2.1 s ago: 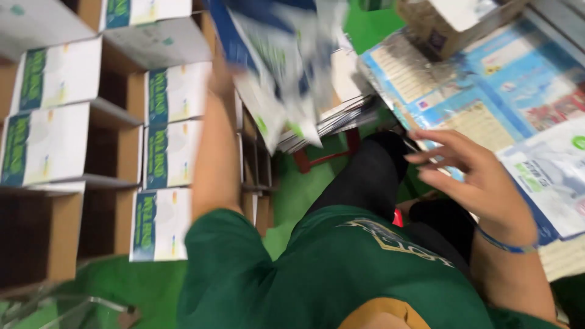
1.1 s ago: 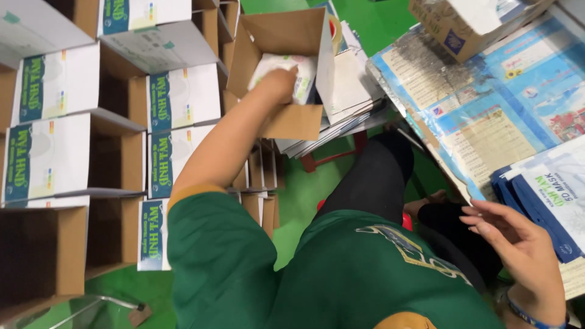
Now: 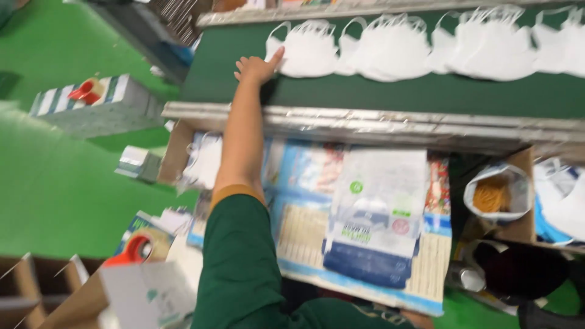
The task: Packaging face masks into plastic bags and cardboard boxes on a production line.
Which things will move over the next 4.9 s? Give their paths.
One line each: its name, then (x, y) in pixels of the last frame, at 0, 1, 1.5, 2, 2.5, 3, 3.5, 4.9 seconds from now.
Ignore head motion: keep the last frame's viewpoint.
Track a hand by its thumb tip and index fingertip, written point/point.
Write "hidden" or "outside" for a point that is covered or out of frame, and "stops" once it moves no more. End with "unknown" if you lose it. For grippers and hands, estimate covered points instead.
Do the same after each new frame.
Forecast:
stack of white face masks: (304, 52) (323, 225) (308, 216) (312, 214) (299, 290) (352, 315) (354, 314) (300, 225)
white and blue plastic mask bag: (377, 215) (377, 215) (377, 215) (377, 215) (377, 215) (366, 217) (369, 215) (356, 207)
left hand: (288, 58)/(258, 62) (285, 273)/(276, 247) (285, 259)/(268, 235) (285, 264)/(271, 237) (269, 293)/(274, 286) (349, 317)/(355, 276) (347, 316)/(351, 295) (308, 241)/(311, 231)
right hand: outside/(375, 311) (304, 263)/(304, 240) (284, 263)/(283, 244) (293, 259)/(291, 250) (348, 283)/(346, 275) (362, 272)/(364, 262) (364, 261)/(357, 249) (311, 278)/(313, 245)

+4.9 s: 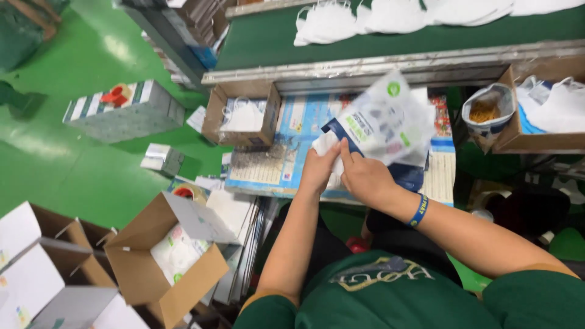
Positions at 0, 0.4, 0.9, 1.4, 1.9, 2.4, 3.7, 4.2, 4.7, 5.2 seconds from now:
stack of white face masks: (329, 154) (324, 184) (362, 188) hidden hidden hidden hidden hidden hidden hidden
white and blue plastic mask bag: (379, 121) (368, 141) (364, 189) (392, 283) (403, 238) (404, 227) hidden (301, 128) stops
stack of white face masks: (326, 25) (326, 25) (326, 25) (326, 25) (326, 25) (326, 25) (321, 37) (291, 173) (295, 180) (288, 190)
left hand: (341, 147)/(341, 142) (329, 186)/(331, 173) (332, 221)/(345, 217) (394, 285)/(398, 290) (390, 237)/(389, 230) (392, 218)/(383, 203) (312, 101)/(289, 71) (307, 196)/(289, 162) (307, 189)/(299, 171) (296, 211)/(294, 190)
right hand: (348, 169)/(347, 138) (349, 184)/(343, 157) (337, 216)/(332, 186) (407, 288)/(389, 253) (403, 237)/(396, 220) (422, 214)/(417, 206) (409, 159)/(427, 131) (319, 196)/(312, 167) (320, 189)/(318, 179) (312, 217)/(303, 198)

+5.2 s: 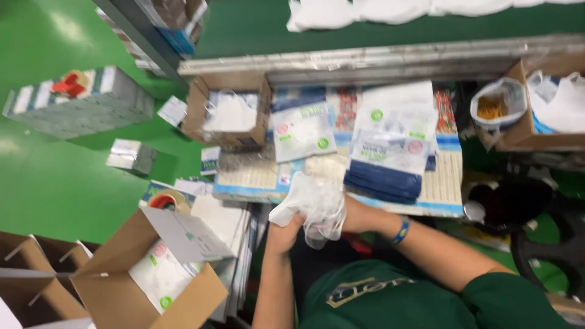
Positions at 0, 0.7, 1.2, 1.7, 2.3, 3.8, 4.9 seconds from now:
stack of white face masks: (313, 205) (398, 231) (397, 229) (366, 221) (351, 218) hidden hidden
white and blue plastic mask bag: (390, 146) (396, 159) (398, 135) (399, 133) (377, 142) (416, 238) (420, 178)
left hand: (303, 218)/(299, 195) (381, 222)/(381, 201) (377, 214)/(378, 193) (349, 178)/(356, 161) (356, 185)/(357, 166) (411, 250)/(404, 244) (395, 210)/(356, 164)
right hand: (321, 223)/(311, 203) (391, 184)/(393, 178) (385, 158)/(376, 152) (376, 162)/(368, 147) (364, 192)/(357, 162) (424, 237)/(419, 233) (468, 166)/(472, 173)

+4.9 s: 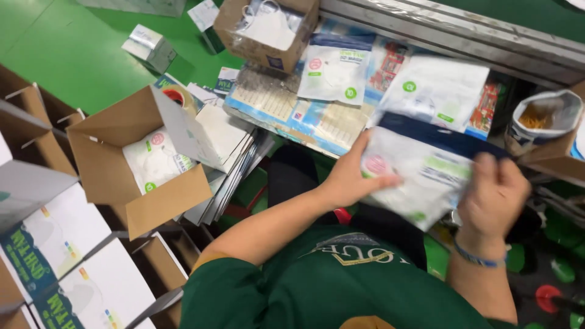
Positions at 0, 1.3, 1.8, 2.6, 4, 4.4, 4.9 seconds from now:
white and blue plastic mask bag: (425, 169) (331, 84) stops
stack of white face masks: hidden outside (341, 131) (334, 149) (358, 136) (349, 148) hidden
white and blue plastic mask bag: (430, 96) (430, 96) (430, 96) (430, 96) (421, 122) (394, 146) (354, 222)
left hand: (391, 178)/(373, 124) outside (321, 158)/(322, 121) (312, 170)/(319, 153) (367, 143)/(375, 128) (362, 149)/(360, 143) (363, 236)/(369, 236)
right hand: (480, 162)/(480, 171) (466, 161)/(475, 152) (344, 154)/(347, 133) (352, 170)/(350, 160) (390, 141)/(393, 121) (368, 157)/(370, 132) (361, 229)/(358, 195)

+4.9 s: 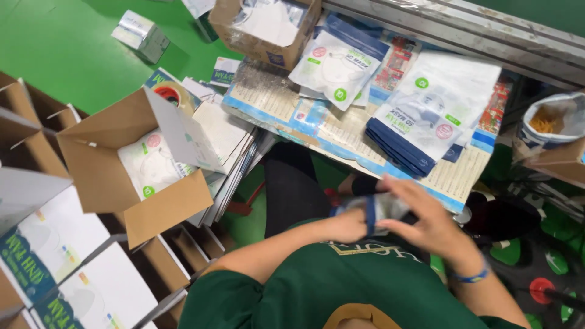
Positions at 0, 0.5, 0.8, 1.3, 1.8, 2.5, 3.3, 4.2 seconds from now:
white and blue plastic mask bag: (370, 215) (386, 195) (363, 174) (254, 77) (256, 65) (348, 43) stops
stack of white face masks: outside outside outside outside outside outside outside (325, 124)
left hand: (374, 222)/(381, 221) (379, 187)/(379, 166) (355, 133)/(355, 129) (305, 82)/(279, 66) (265, 83)/(254, 65) (414, 49)/(403, 2) outside (320, 125)/(321, 102)
right hand: (379, 225)/(379, 191) (396, 182)/(396, 176) (416, 139)/(412, 143) (403, 104)/(401, 102) (412, 141)/(410, 137) (452, 162)/(456, 155) (464, 155)/(466, 152) (326, 135)/(333, 114)

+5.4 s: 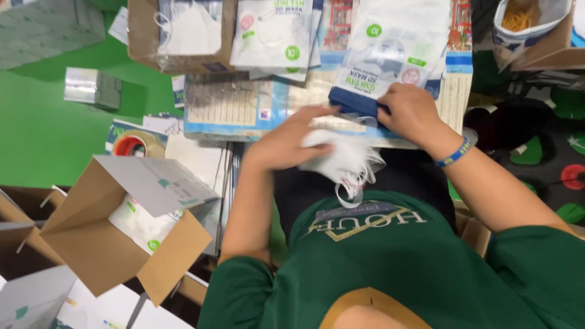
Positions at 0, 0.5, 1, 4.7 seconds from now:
stack of white face masks: (344, 158) (367, 146) (325, 114) hidden
white and blue plastic mask bag: (384, 69) (399, 65) (405, 67) (357, 161)
left hand: (329, 150)/(327, 120) (358, 144)/(365, 128) (323, 100)/(324, 80) (355, 147)/(351, 136)
right hand: (379, 114)/(381, 105) (381, 77)/(371, 70) (349, 83)/(344, 70) unknown

